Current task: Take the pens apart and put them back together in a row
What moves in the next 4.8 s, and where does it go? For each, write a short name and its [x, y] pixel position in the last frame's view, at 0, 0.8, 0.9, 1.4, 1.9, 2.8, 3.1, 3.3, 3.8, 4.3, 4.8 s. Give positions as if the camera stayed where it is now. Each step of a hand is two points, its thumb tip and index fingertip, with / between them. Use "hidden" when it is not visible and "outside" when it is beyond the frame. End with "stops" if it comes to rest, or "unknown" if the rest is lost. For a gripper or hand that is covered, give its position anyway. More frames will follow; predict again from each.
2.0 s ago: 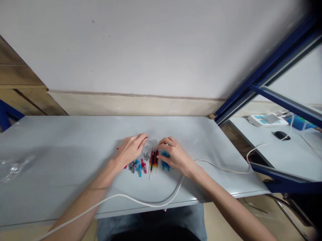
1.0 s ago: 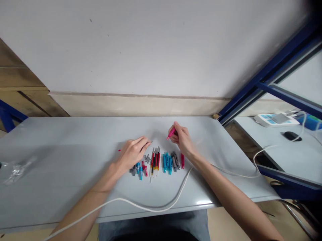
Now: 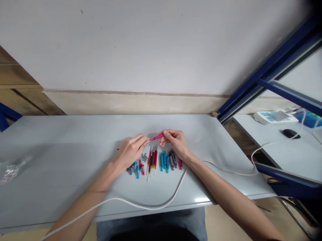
pink pen grip section: [158, 137] [161, 138] [161, 138] [161, 139] [167, 137] [166, 133] [162, 131] stops
clear pen barrel with pink clip: [119, 149] [138, 136] [141, 137] [156, 139] [157, 138] [153, 134] [149, 133] stops
clear pen barrel with pink clip: hidden hidden hidden hidden hidden [124, 166] [124, 166] [124, 166] [128, 155] [144, 135] [149, 136]
red ink refill: hidden hidden hidden hidden hidden hidden hidden hidden hidden [155, 159] [158, 150]
left hand: [148, 142]/[151, 143] [151, 139]/[166, 131] [151, 138]/[160, 131] [155, 140]/[154, 139] [155, 140]/[155, 137] [146, 135]/[151, 132] [137, 133]/[138, 129] [129, 146]/[129, 144] [128, 142]/[130, 137] [141, 133]/[144, 131] [147, 135]/[151, 131]
right hand: [164, 131]/[159, 136] [164, 133]/[164, 144] [163, 133]/[164, 144] [164, 133]/[164, 145] [161, 136]/[160, 139] [164, 133]/[161, 133] [165, 133]/[161, 130] [162, 141]/[159, 141] [156, 149]/[159, 153] [157, 149]/[158, 151] [158, 145]/[159, 149]

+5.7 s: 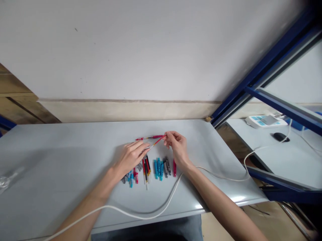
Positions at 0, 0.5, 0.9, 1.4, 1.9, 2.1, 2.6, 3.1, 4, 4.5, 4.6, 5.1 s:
clear pen barrel with pink clip: [150, 147] hidden hidden hidden hidden hidden hidden hidden [120, 152] stops
red ink refill: [157, 141] [151, 142] [150, 146] [146, 143] hidden hidden hidden hidden [147, 148] stops
left hand: [148, 149]/[151, 146] [145, 146]/[149, 143] [148, 148]/[147, 149] [141, 145]/[147, 144] [138, 143]/[143, 143] [138, 144]/[143, 142] [139, 144]/[144, 144] [140, 145]/[145, 145] [139, 149]/[147, 150] stops
right hand: [167, 132]/[166, 136] [158, 138]/[157, 140] [153, 143]/[154, 151] [153, 143]/[152, 144] [148, 156]/[146, 157] [141, 169]/[141, 164] [139, 172]/[140, 172] [142, 166]/[140, 170] [155, 143]/[154, 148] [155, 145]/[153, 148] [155, 145]/[153, 148] [153, 147]/[150, 149]

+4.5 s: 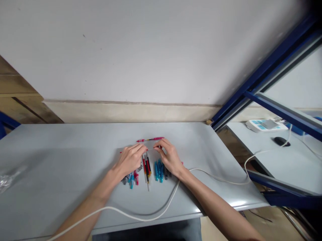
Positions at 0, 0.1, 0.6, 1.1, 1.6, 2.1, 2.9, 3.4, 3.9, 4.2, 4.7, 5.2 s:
pink pen grip section: [178, 173] [178, 173] [178, 173] [178, 173] [178, 173] [178, 173] [178, 173] [180, 173] [172, 148] [166, 148] [158, 147] [159, 145]
left hand: [139, 152]/[146, 154] [138, 151]/[145, 153] [139, 152]/[146, 153] [143, 152]/[148, 152] [147, 152]/[147, 154] [145, 151]/[147, 153] stops
right hand: [156, 147]/[154, 150] [156, 147]/[153, 150] [153, 149]/[151, 150] [154, 151]/[151, 150] [155, 148]/[155, 151] [155, 151]/[153, 156] [164, 147]/[163, 144] [177, 176]/[174, 165] [169, 135]/[166, 136] [163, 147]/[164, 141] [158, 146]/[159, 152] [159, 146]/[155, 146]

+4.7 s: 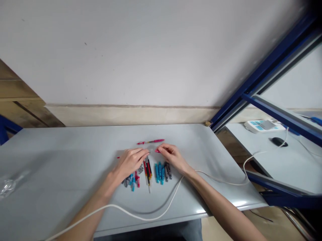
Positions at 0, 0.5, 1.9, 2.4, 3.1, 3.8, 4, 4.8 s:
pink pen grip section: [158, 151] [159, 148] [158, 154] [158, 157] [157, 151] stops
clear pen barrel with pink clip: [119, 157] [119, 158] hidden hidden [148, 150] stops
right hand: [158, 148]/[159, 154] [159, 149]/[156, 148] [155, 153]/[152, 152] [158, 147]/[162, 162] [162, 149]/[155, 147] [163, 148]/[154, 149] stops

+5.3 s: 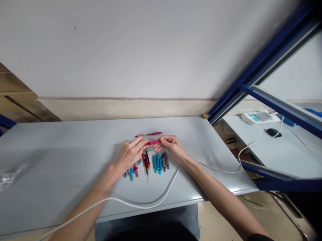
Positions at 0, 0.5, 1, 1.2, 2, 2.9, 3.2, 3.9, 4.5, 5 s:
clear pen barrel with pink clip: [146, 144] [146, 144] [146, 144] [145, 144] [147, 142] [144, 141] [143, 141] [143, 137] stops
clear pen barrel with grey clip: hidden hidden hidden hidden hidden [122, 171] [122, 171] [122, 171] [123, 160] [132, 130]
left hand: [147, 145]/[149, 144] [146, 145]/[149, 142] [146, 144]/[148, 144] [146, 144]/[147, 143] [147, 144]/[150, 143] [145, 142]/[145, 143] [144, 142]/[144, 142] [125, 148]/[125, 149] [123, 155]/[125, 147] [133, 131]/[135, 121]
right hand: [160, 138]/[154, 142] [160, 140]/[152, 141] [159, 140]/[151, 141] [160, 138]/[152, 142] [161, 135]/[154, 140] [159, 137]/[155, 142] [159, 136]/[155, 140] [162, 137]/[159, 137] [146, 148]/[146, 147] [147, 148]/[146, 148]

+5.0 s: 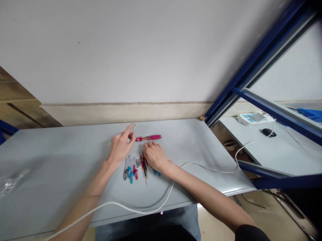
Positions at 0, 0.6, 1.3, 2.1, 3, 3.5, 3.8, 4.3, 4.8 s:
clear pen barrel with grey clip: [131, 133] hidden hidden [141, 142] [130, 138] [125, 141] [122, 143] [116, 147] [118, 151]
black ink refill: [147, 163] [156, 139] [158, 143] [146, 140] [137, 137] [140, 138] [141, 139] [143, 140] hidden
small metal spring: hidden hidden hidden hidden hidden hidden [141, 150] [147, 140] hidden
left hand: [133, 134]/[134, 125] [138, 144]/[148, 137] [148, 148]/[150, 148] [143, 142]/[146, 141] [134, 139]/[134, 142] [138, 141]/[139, 144] [138, 141]/[140, 144] [140, 142]/[142, 144] [147, 148]/[146, 148]
right hand: [147, 151]/[145, 150] [154, 134]/[156, 139] [157, 132]/[156, 135] [150, 137]/[149, 139] [145, 146]/[145, 148] [138, 164]/[138, 167] [144, 150]/[140, 152] [150, 141]/[147, 141] [145, 145]/[148, 150]

